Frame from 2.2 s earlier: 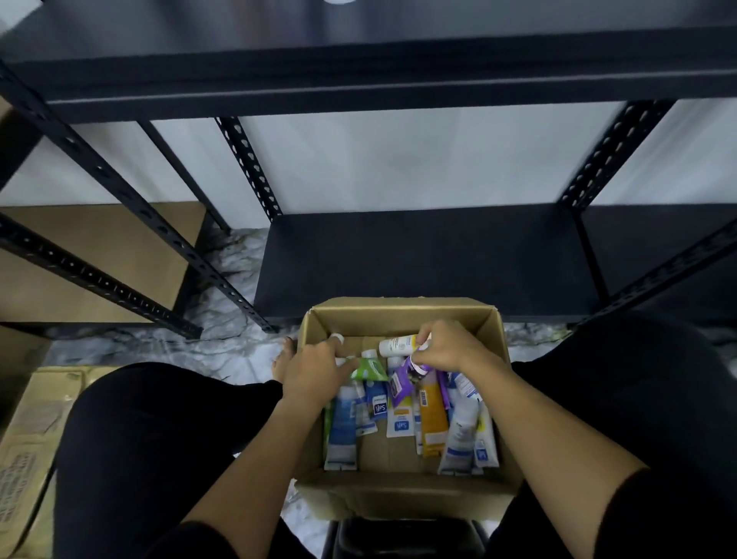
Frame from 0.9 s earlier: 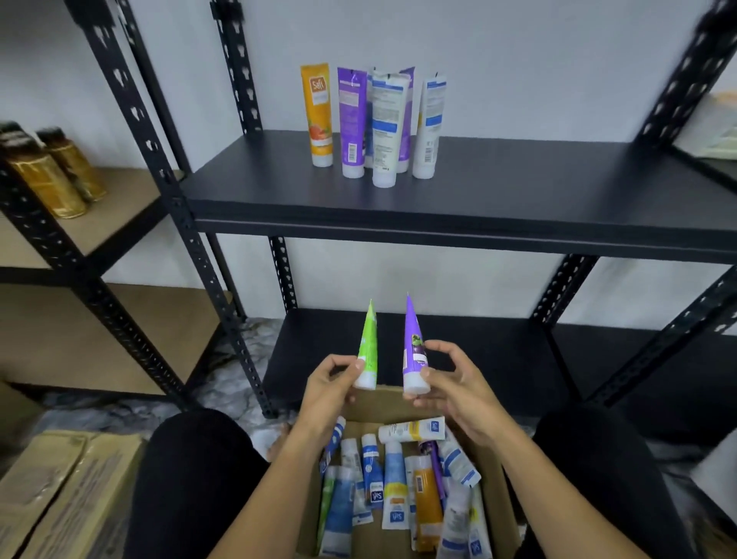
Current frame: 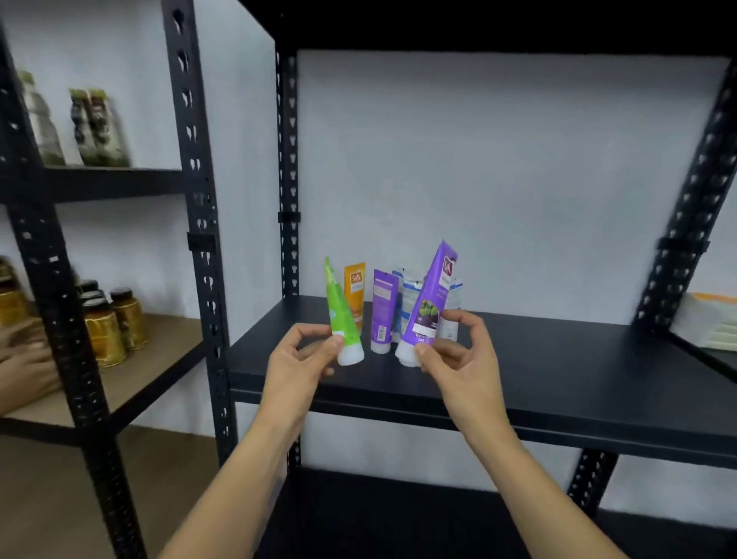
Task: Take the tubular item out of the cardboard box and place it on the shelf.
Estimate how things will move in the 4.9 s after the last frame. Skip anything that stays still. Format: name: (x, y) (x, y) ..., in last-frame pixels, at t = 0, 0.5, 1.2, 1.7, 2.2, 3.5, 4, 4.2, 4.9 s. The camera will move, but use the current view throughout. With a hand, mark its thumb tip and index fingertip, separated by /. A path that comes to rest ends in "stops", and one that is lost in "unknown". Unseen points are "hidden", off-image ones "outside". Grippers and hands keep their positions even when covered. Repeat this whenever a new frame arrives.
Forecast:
green tube: (341, 316) (309, 280) (300, 292) (316, 295) (325, 305) (323, 311) stops
purple Safi tube: (428, 304) (361, 275) (344, 310) (347, 309) (349, 309) (347, 318) stops
left hand: (341, 337)/(334, 335) (308, 298)/(297, 293) (301, 310)/(289, 302) (321, 314)/(306, 305) (326, 324)/(313, 316) (355, 484)/(338, 433) outside outside outside
right hand: (417, 345)/(440, 316) (349, 316)/(367, 288) (337, 341)/(350, 317) (337, 340)/(353, 315) (341, 340)/(354, 318) (383, 477)/(392, 422) outside outside outside

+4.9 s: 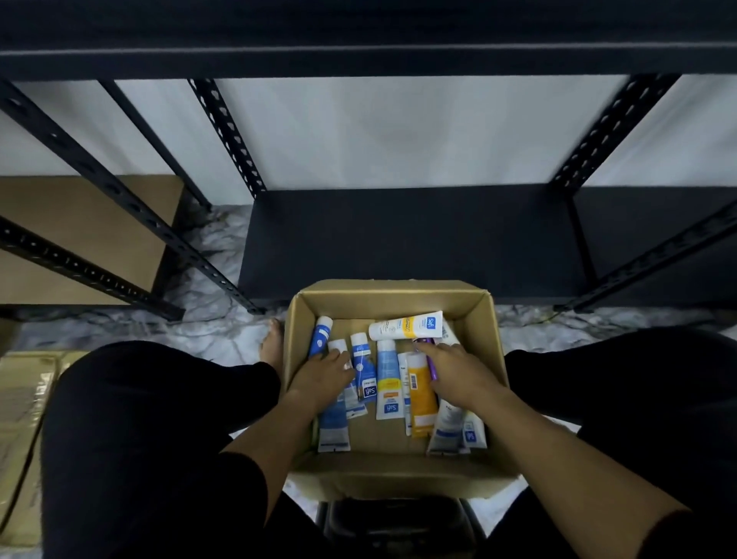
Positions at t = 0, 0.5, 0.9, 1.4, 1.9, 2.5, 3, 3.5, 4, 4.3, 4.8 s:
light blue tube: (333, 422) (360, 391) (351, 402) (354, 403) (350, 354) (357, 372) (355, 346) (353, 307) (379, 167) outside hidden
orange tube: (421, 394) (421, 394) (421, 394) (413, 396) (408, 361) (414, 366) (416, 353) (433, 321) (534, 210) outside hidden
left hand: (334, 377)/(348, 365) (352, 387)/(350, 367) (344, 389)/(350, 370) (347, 391)/(355, 375) (342, 352)/(335, 330) (339, 384)/(346, 351) (338, 367)/(340, 342) (352, 339)/(341, 316) (380, 234)/(361, 194) (439, 50)/outside outside
right hand: (435, 375)/(413, 338) (427, 368)/(396, 343) (423, 369)/(396, 346) (423, 388)/(410, 365) (423, 360)/(441, 368) (432, 382)/(428, 351) (431, 375)/(430, 354) (437, 361)/(442, 321) (500, 278)/(529, 212) (594, 122)/outside outside

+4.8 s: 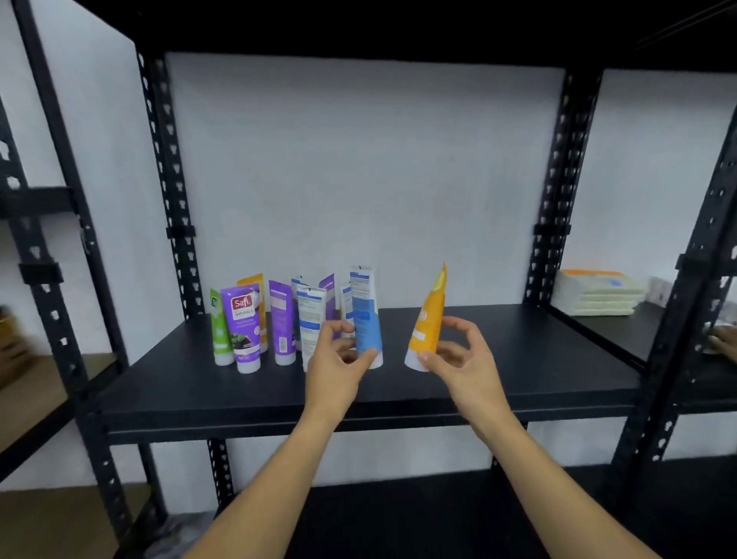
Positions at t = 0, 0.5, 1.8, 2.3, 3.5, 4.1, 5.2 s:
orange tube: (427, 322) (418, 315) (394, 315) stops
left hand: (375, 349)/(353, 329) (376, 355)/(361, 339) (373, 350)/(352, 320) (372, 352)/(351, 322) (355, 451)/(345, 403) outside outside
right hand: (418, 353)/(437, 322) (409, 341)/(427, 313) (387, 342)/(399, 315) (385, 350)/(407, 312) (389, 469)/(410, 414) outside outside

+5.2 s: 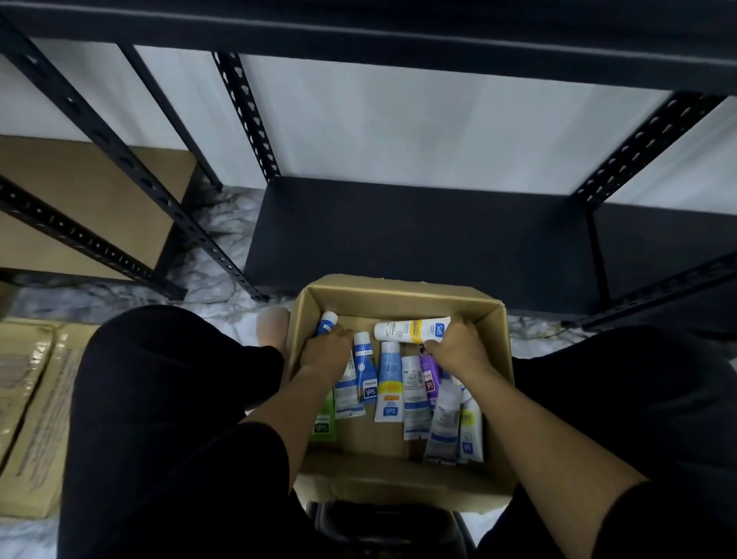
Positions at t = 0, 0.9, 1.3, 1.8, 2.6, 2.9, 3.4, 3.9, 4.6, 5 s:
white tube with blue label: (347, 390) (353, 396) (353, 406) (347, 386) (354, 275) (353, 254) (357, 185) outside outside outside
white and yellow Safi tube: (412, 331) (405, 329) (399, 327) (414, 321) (429, 299) (432, 287) (463, 224) outside outside outside
left hand: (338, 347)/(346, 331) (342, 379)/(347, 345) (336, 387)/(349, 375) (340, 377)/(338, 360) (325, 295)/(333, 292) (345, 298)/(347, 284) (364, 258)/(345, 214) outside outside outside
right hand: (425, 344)/(446, 326) (429, 338)/(428, 328) (417, 333)/(417, 321) (429, 314)/(427, 309) (460, 293)/(456, 269) (465, 282)/(461, 256) (508, 202)/(510, 160) unknown

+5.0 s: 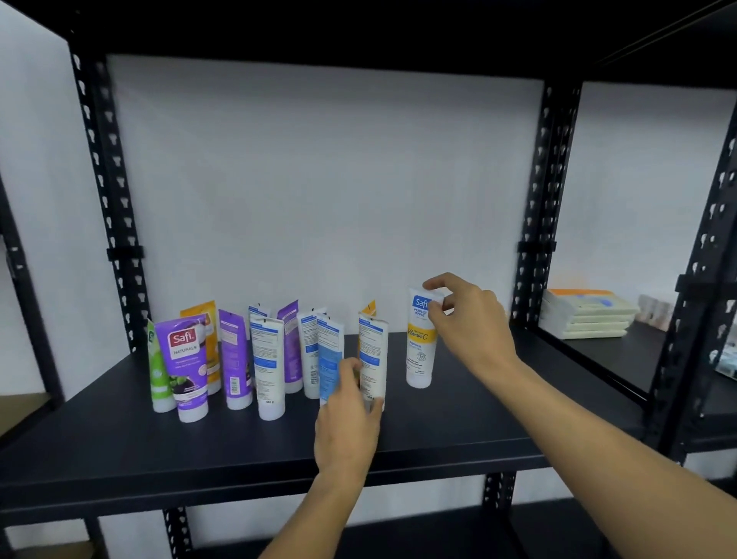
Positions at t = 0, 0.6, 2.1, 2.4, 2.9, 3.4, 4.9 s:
white and yellow Safi tube: (423, 338) (404, 344) (397, 338) stops
left hand: (381, 397)/(361, 366) (380, 393)/(358, 363) (307, 494)/(309, 428) outside/(273, 539) outside outside outside
right hand: (437, 303)/(427, 287) (414, 311)/(407, 296) (369, 467)/(392, 418) outside/(342, 539) outside outside outside

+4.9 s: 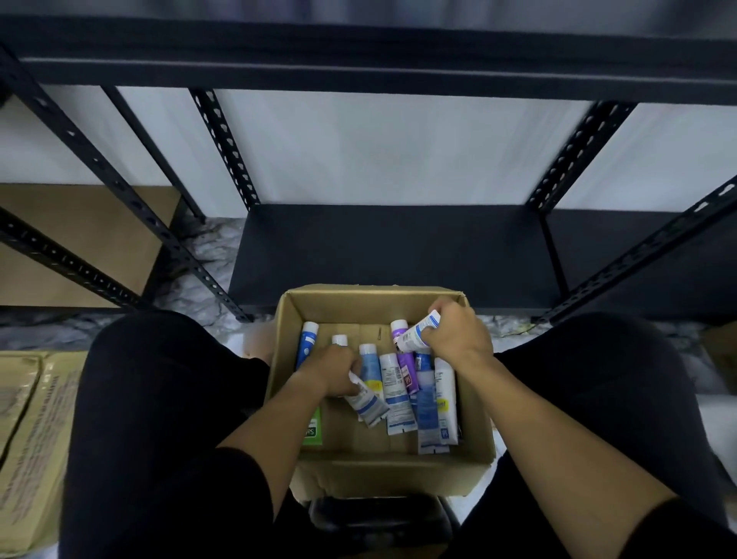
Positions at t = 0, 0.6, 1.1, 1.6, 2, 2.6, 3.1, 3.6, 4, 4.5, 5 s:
white tube with blue label: (366, 400) (341, 325) (345, 202) outside outside outside outside outside outside outside outside
white tube with blue label: (418, 333) (429, 277) (452, 170) outside outside outside outside outside outside outside outside
left hand: (358, 386)/(352, 377) (332, 307)/(320, 324) (344, 237)/(327, 203) outside outside outside outside outside outside outside outside
right hand: (429, 330)/(431, 316) (438, 275)/(444, 258) (466, 134)/(481, 76) outside outside outside outside outside outside outside outside

